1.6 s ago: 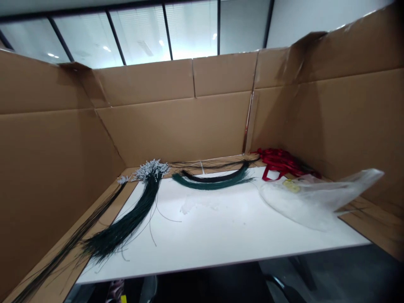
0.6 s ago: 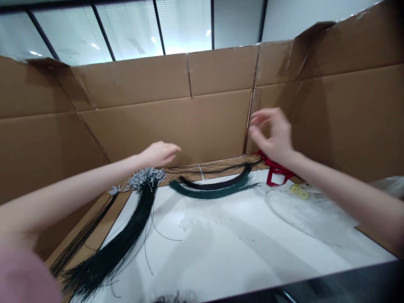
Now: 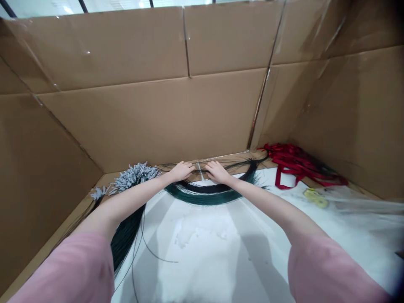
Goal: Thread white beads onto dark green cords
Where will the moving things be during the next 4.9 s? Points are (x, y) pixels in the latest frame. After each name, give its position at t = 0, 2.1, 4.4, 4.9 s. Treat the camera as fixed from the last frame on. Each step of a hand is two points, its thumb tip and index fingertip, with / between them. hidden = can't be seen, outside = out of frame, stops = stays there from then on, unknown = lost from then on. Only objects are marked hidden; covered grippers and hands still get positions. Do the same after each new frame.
pair of thin dark green cords: hidden hidden (178, 169) (187, 207)

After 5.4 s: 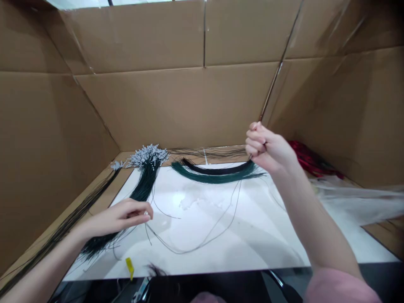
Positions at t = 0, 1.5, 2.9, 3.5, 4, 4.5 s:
pair of thin dark green cords: (205, 242) (219, 225) (217, 226) (219, 225) (222, 225) (218, 224)
right hand: (255, 124)/(258, 128) (210, 155)/(214, 147) (202, 167)/(206, 171) (200, 169)/(205, 174) (202, 166)/(205, 170) (205, 161)/(211, 168)

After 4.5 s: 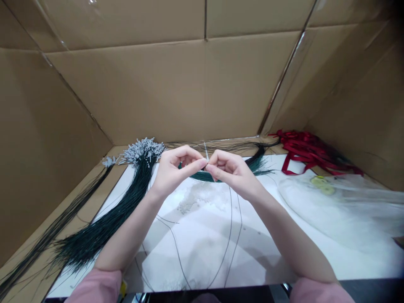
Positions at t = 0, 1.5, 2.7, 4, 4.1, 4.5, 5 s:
left hand: (206, 162)/(202, 165) (210, 171)/(208, 171) (203, 167)/(204, 166) (204, 166)/(207, 165) stops
right hand: (207, 165)/(214, 172) (215, 160)/(218, 168) (213, 169)/(215, 174) stops

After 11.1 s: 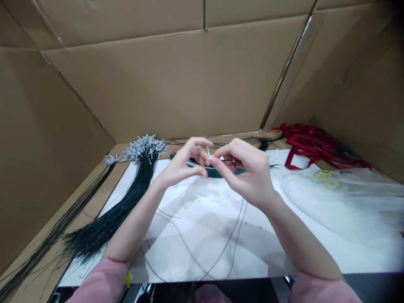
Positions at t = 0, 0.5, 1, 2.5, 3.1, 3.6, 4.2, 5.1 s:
left hand: (214, 177)/(213, 152) (220, 189)/(220, 184) (216, 170)/(215, 168) (204, 171)/(195, 148) (205, 172)/(194, 148) (206, 174)/(194, 147) (209, 183)/(195, 150) (210, 184)/(198, 152)
right hand: (212, 159)/(218, 166) (212, 161)/(218, 168) (215, 160)/(218, 166) (215, 166)/(216, 171) (213, 166)/(215, 172) (212, 167)/(214, 173) (213, 167)/(214, 173) (213, 167)/(214, 177)

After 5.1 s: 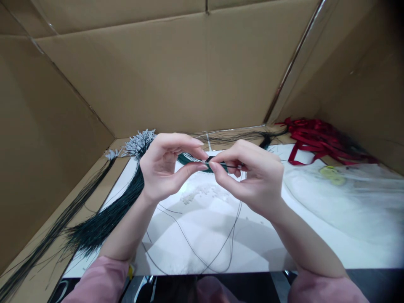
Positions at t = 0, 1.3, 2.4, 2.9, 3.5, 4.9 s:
left hand: (213, 181)/(200, 146) (206, 162)/(203, 145) (207, 166)/(203, 137) (204, 165)/(204, 141) (201, 163)/(198, 139) (207, 167)/(194, 137)
right hand: (216, 163)/(217, 173) (215, 162)/(215, 171) (216, 161)/(219, 168) (220, 164)/(215, 162) (218, 163)/(217, 168) (214, 163)/(217, 169)

